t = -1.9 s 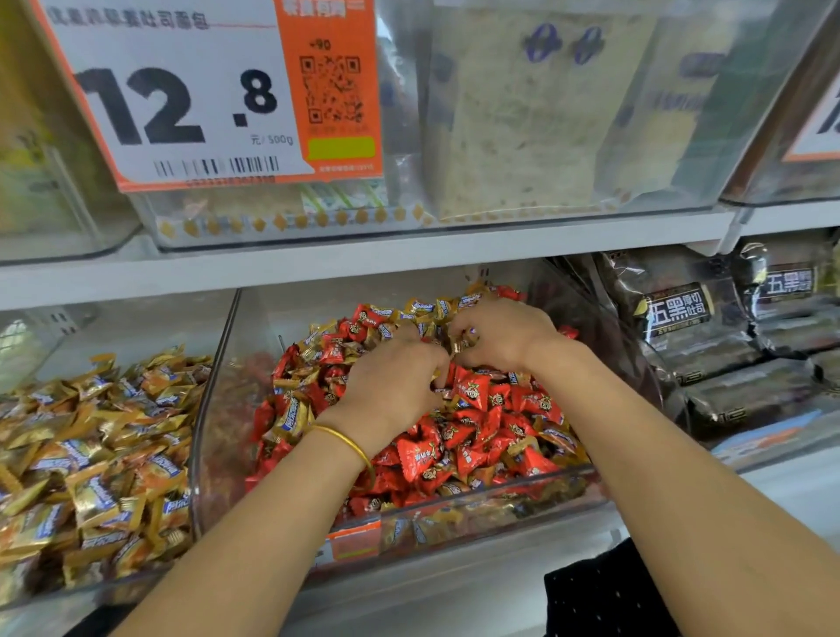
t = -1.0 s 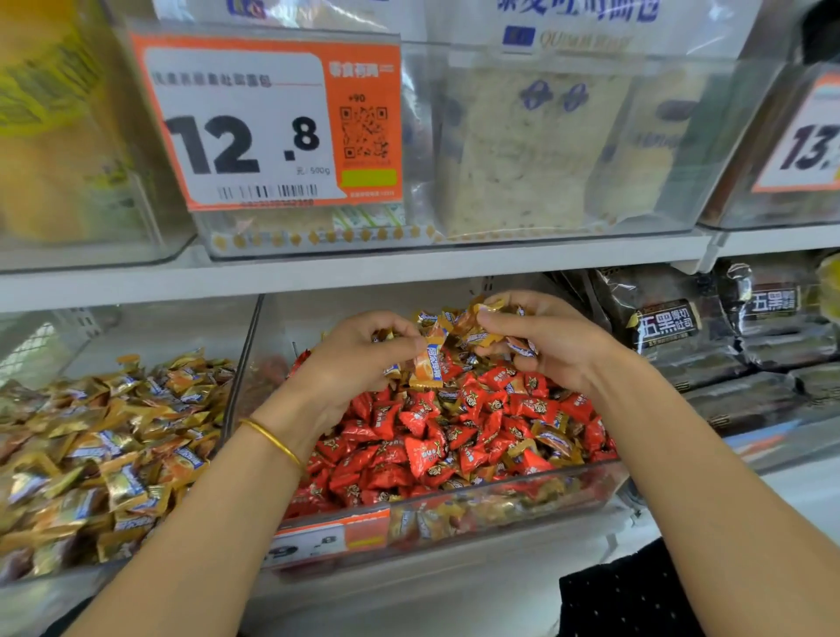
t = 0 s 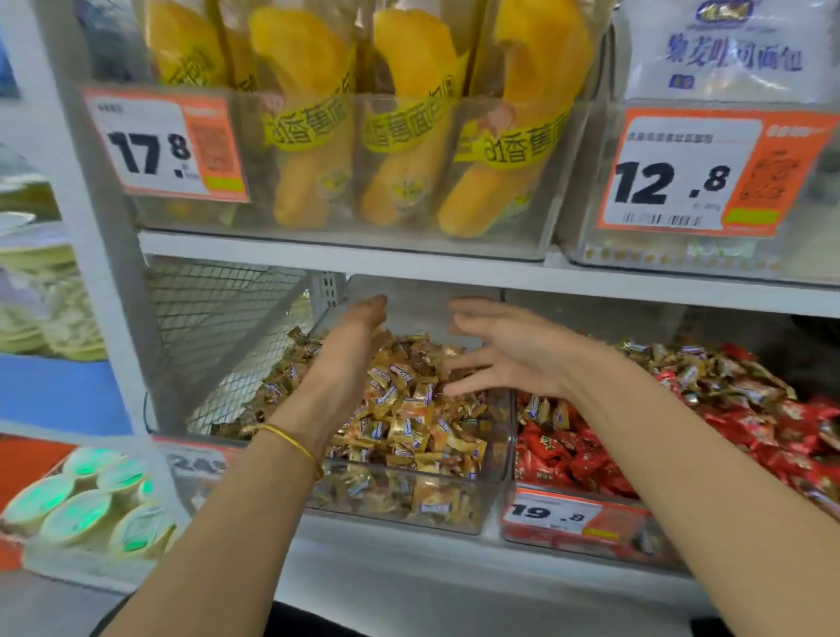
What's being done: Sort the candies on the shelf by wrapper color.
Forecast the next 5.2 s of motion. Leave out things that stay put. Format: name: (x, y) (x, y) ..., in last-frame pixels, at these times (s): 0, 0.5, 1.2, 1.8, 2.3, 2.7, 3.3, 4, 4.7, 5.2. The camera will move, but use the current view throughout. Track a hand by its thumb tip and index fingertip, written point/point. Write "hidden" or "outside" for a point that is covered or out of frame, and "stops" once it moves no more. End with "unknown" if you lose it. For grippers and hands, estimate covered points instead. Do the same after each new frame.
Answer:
handful of gold-wrapped candies: hidden hidden hidden hidden hidden (565, 406) (565, 372) (585, 363) (590, 382) (587, 360)
handful of gold-wrapped candies: hidden hidden (596, 361) (645, 380) (642, 368) (672, 366) (648, 392) (666, 381) (669, 362) (665, 352)
left hand: (385, 305)/(392, 294) (554, 343)/(585, 314) (537, 372)/(538, 352) (596, 390)/(602, 368) (597, 374)/(558, 331) (583, 425)/(579, 401) (576, 363)/(569, 354) (596, 341)/(612, 333) (596, 397)/(608, 379) (600, 344)/(597, 340)
right hand: (447, 327)/(443, 310) (650, 350)/(625, 336) (596, 366)/(609, 358) (631, 365)/(630, 362) (620, 354)/(626, 363) (652, 346)/(647, 354) (635, 404)/(628, 403) (663, 352)/(636, 358) (677, 342)/(662, 338) (659, 364)/(644, 348)

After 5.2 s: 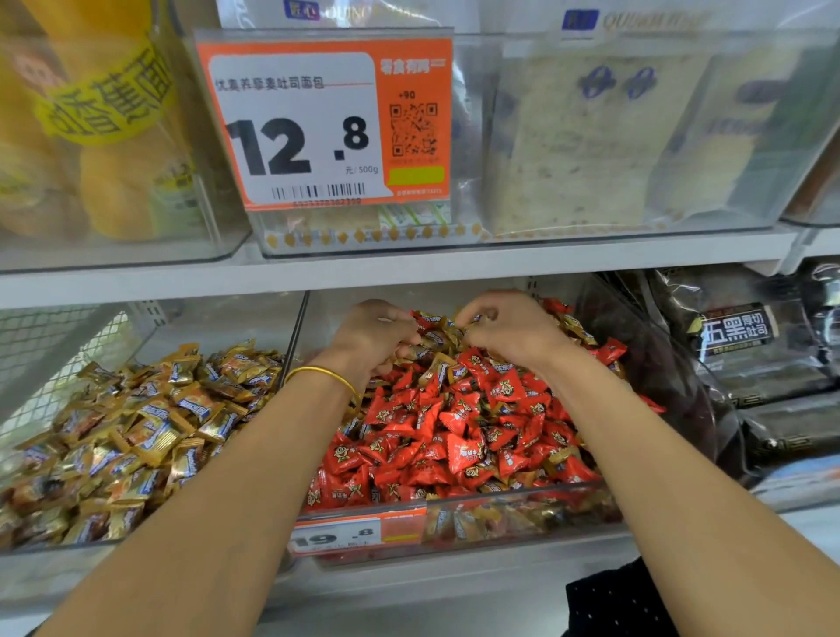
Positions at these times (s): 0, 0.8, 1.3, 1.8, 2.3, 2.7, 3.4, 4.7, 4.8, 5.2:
handful of gold-wrapped candies: (404, 344) (421, 356) (448, 344) (479, 355) (545, 406) (492, 389) (544, 388) (459, 326) (454, 320) (444, 328)
handful of gold-wrapped candies: (472, 322) (472, 320) (542, 343) (576, 340) (642, 370) (595, 414) (586, 412) (562, 354) (558, 351) (547, 348)
left hand: (413, 325)/(413, 320) (421, 367)/(435, 349) (452, 330)/(456, 337) (491, 336)/(504, 338) (575, 420)/(606, 395) (505, 401)/(513, 391) (538, 395)/(565, 360) (472, 311)/(475, 303) (466, 302)/(466, 295) (448, 310)/(458, 302)
right hand: (467, 336)/(454, 322) (465, 333)/(460, 310) (525, 332)/(523, 312) (557, 327)/(550, 306) (588, 372)/(619, 387) (566, 447)/(570, 399) (566, 443)/(606, 425) (535, 339)/(548, 338) (533, 332)/(539, 334) (517, 325)/(524, 329)

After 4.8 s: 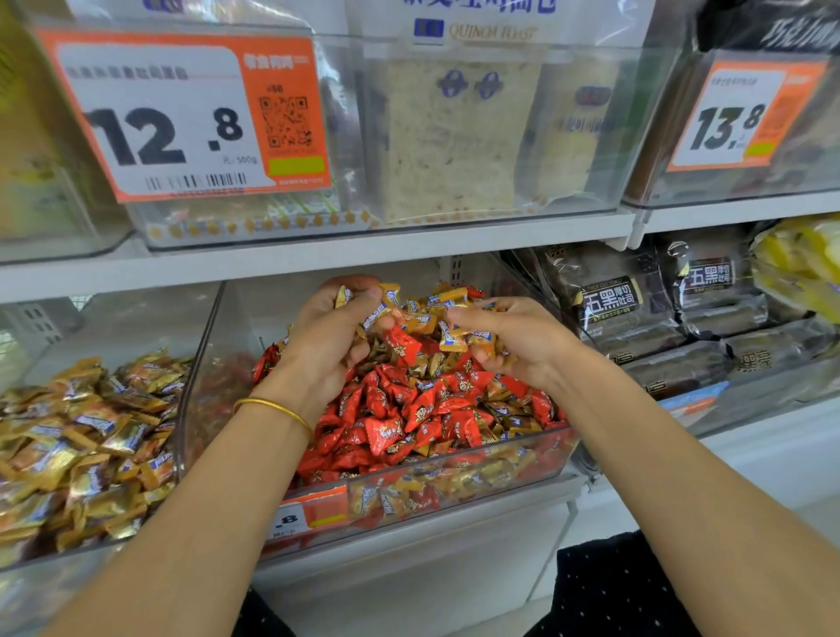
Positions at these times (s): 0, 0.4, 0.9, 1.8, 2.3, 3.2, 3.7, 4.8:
handful of gold-wrapped candies: (367, 309) (357, 317) (368, 326) outside hidden hidden hidden hidden
handful of gold-wrapped candies: (466, 330) (455, 328) (445, 329) (88, 381) hidden hidden hidden hidden
handful of gold-wrapped candies: hidden hidden hidden hidden hidden (362, 332) (318, 340) (283, 335)
handful of gold-wrapped candies: hidden hidden hidden hidden hidden (383, 306) (375, 347) (359, 361)
left hand: (379, 291)/(377, 284) (361, 299)/(369, 291) (379, 310)/(395, 305) outside/(2, 370) (13, 351)/(44, 319) (364, 359)/(368, 321) (326, 354)/(328, 341) (276, 299)/(284, 305)
right hand: (442, 314)/(449, 317) (427, 309)/(434, 312) (414, 303)/(419, 310) (14, 365)/(49, 374) (171, 353)/(150, 334) (374, 319)/(377, 311) (380, 373)/(344, 360) (339, 383)/(334, 366)

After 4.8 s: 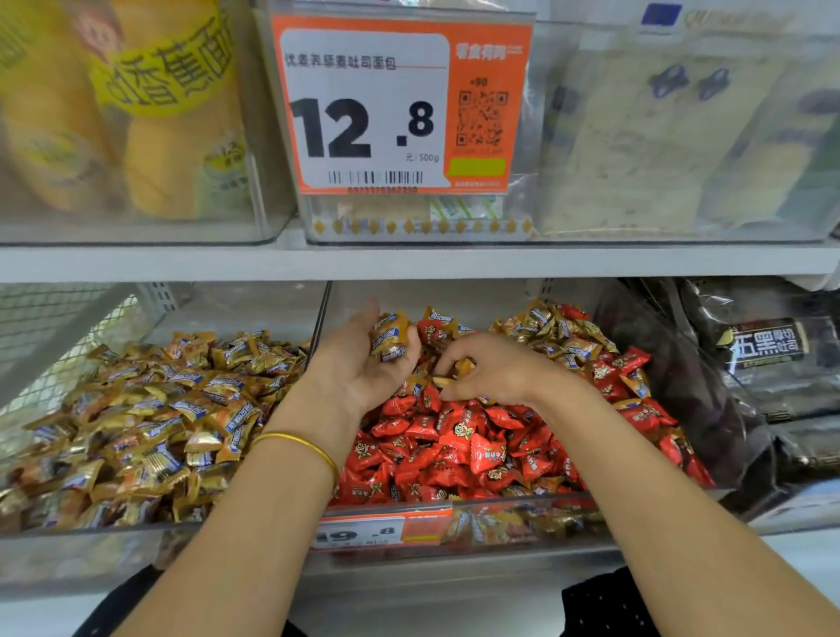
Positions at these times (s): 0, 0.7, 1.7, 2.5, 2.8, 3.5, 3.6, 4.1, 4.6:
handful of gold-wrapped candies: (390, 336) (398, 337) (422, 353) (405, 334) (405, 342) (416, 356) (408, 350) (450, 347) (260, 351)
handful of gold-wrapped candies: (457, 372) (456, 341) (467, 348) (456, 357) (491, 344) (507, 342) (504, 341) (514, 338) (389, 358)
left hand: (387, 299)/(395, 306) (403, 342)/(398, 333) (435, 367)/(430, 361) (425, 326)/(416, 328) (422, 326)/(422, 327) (426, 335)/(438, 331) (425, 340)/(434, 335) (432, 349)/(430, 354) (271, 324)/(262, 335)
right hand: (435, 392)/(429, 373) (434, 345)/(451, 356) (461, 346)/(475, 349) (442, 368)/(440, 346) (465, 330)/(468, 319) (484, 321)/(483, 317) (479, 320)/(478, 315) (490, 317)/(492, 313) (350, 329)/(360, 344)

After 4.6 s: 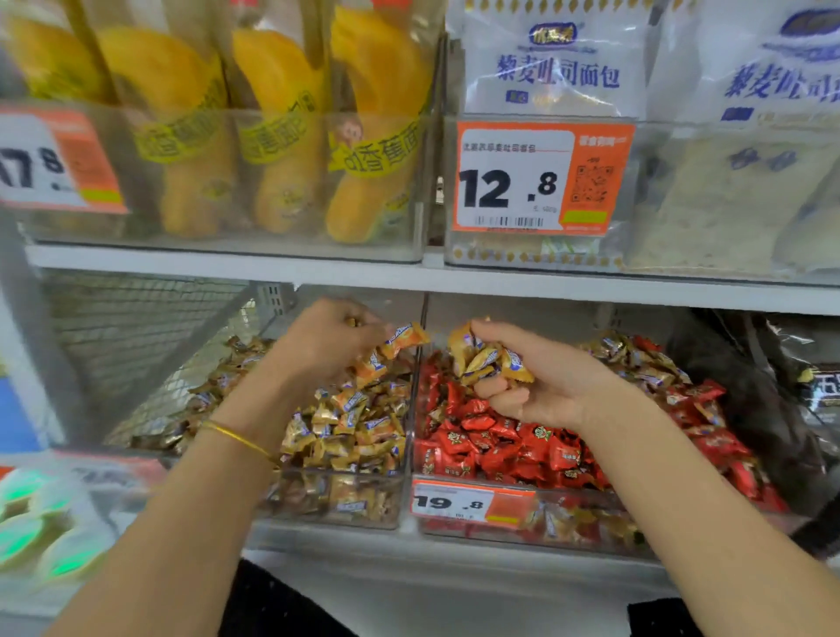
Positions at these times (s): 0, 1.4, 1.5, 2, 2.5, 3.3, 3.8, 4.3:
handful of gold-wrapped candies: hidden hidden hidden (476, 364) (490, 348) (516, 375) (504, 393) (517, 355)
handful of gold-wrapped candies: hidden hidden (506, 360) (535, 376) (549, 373) (625, 345) (558, 382) (608, 359)
left hand: (393, 326)/(387, 333) (470, 388)/(468, 382) (475, 393)/(472, 382) (463, 367)/(480, 360) (488, 352)/(505, 342) (521, 379)/(531, 380) (512, 406)/(519, 407) (512, 340)/(531, 340)
right hand: (461, 332)/(464, 346) (500, 374)/(483, 356) (503, 377)/(490, 365) (530, 397)/(506, 373) (538, 375)/(524, 349) (632, 327)/(599, 324) (542, 391)/(528, 377) (593, 333)/(588, 344)

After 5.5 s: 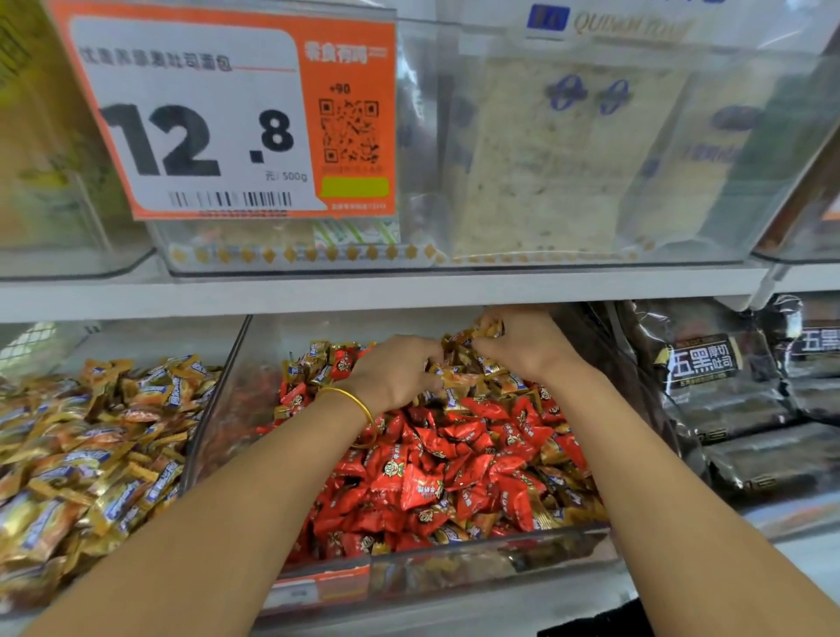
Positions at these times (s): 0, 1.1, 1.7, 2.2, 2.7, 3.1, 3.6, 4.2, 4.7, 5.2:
handful of gold-wrapped candies: (433, 365) (341, 375) outside hidden hidden hidden hidden hidden hidden hidden
handful of gold-wrapped candies: (488, 328) (469, 354) (106, 406) hidden hidden hidden hidden hidden hidden hidden
heap of gold-wrapped candies: hidden hidden hidden (428, 379) (479, 354) (479, 352) (398, 398) (396, 388) (400, 389) (400, 396)
left hand: (445, 378)/(443, 355) (329, 367)/(327, 340) (10, 394)/(26, 366) (80, 384)/(111, 356) (439, 346)/(453, 320) (451, 371)/(477, 322) (345, 405)/(376, 364) (351, 375)/(360, 336) (363, 363)/(376, 361) (381, 445)/(390, 411)
right hand: (475, 337)/(481, 327) (438, 335)/(433, 326) outside/(73, 359) (262, 373)/(223, 367) (529, 326)/(515, 318) (489, 339)/(484, 346) (457, 371)/(399, 358) (461, 353)/(430, 338) (447, 364)/(431, 346) (415, 409)/(404, 390)

